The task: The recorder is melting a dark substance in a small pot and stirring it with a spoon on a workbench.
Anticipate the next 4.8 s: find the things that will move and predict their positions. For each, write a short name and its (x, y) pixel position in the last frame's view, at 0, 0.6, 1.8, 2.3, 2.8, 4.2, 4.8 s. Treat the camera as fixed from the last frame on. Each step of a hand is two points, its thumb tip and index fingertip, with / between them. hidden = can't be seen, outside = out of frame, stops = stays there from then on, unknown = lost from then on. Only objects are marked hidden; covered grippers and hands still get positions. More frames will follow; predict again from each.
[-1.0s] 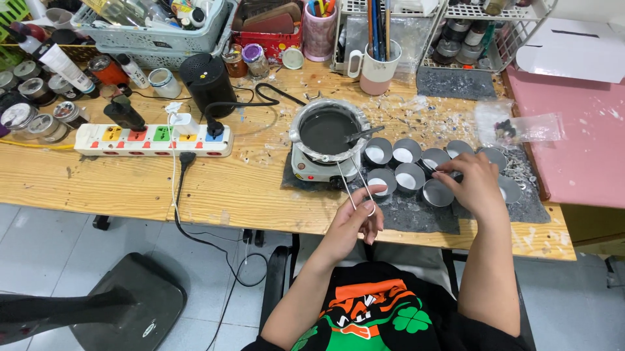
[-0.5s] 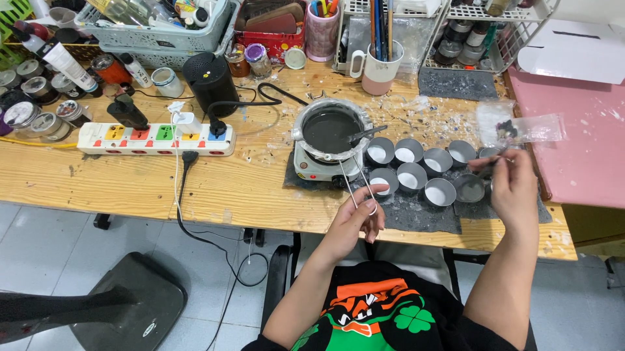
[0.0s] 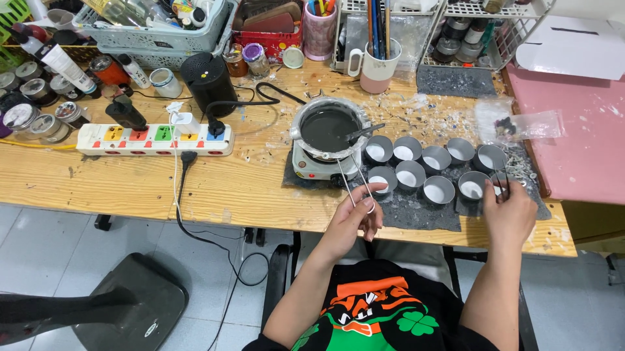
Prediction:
metal tweezers: (502, 187) (379, 172) (547, 184) (552, 200) (520, 190) (481, 169) (481, 169)
metal spoon: (364, 132) (364, 132) (364, 132) (364, 132) (364, 132) (337, 112) (341, 128)
left hand: (367, 199)/(384, 189) (371, 203)/(385, 192) (368, 201)/(383, 190) (366, 201)/(382, 192) (364, 201)/(380, 192) (303, 176)/(333, 185) (305, 172)/(335, 182)
right hand: (487, 183)/(497, 189) (393, 185)/(389, 164) (543, 190)/(554, 189) (542, 201)/(550, 194) (508, 181)/(517, 174) (352, 119)/(343, 110) (375, 115)/(362, 117)

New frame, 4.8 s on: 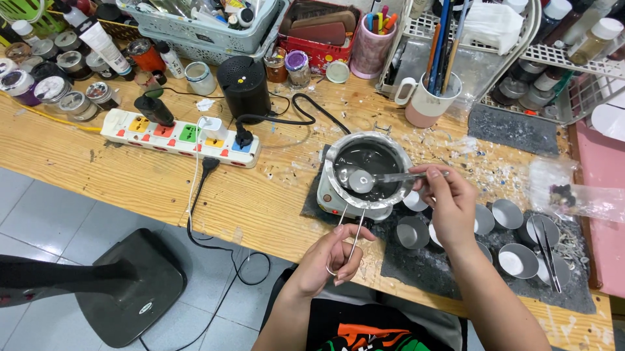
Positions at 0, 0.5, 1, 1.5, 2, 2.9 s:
metal spoon: (389, 178) (398, 176) (380, 172) (397, 177) (397, 191) (391, 171)
right hand: (431, 172)/(415, 171) (412, 189)/(404, 179) (426, 160)/(410, 161) (416, 190)/(408, 183) (416, 183)/(406, 186) (407, 176)/(399, 171)

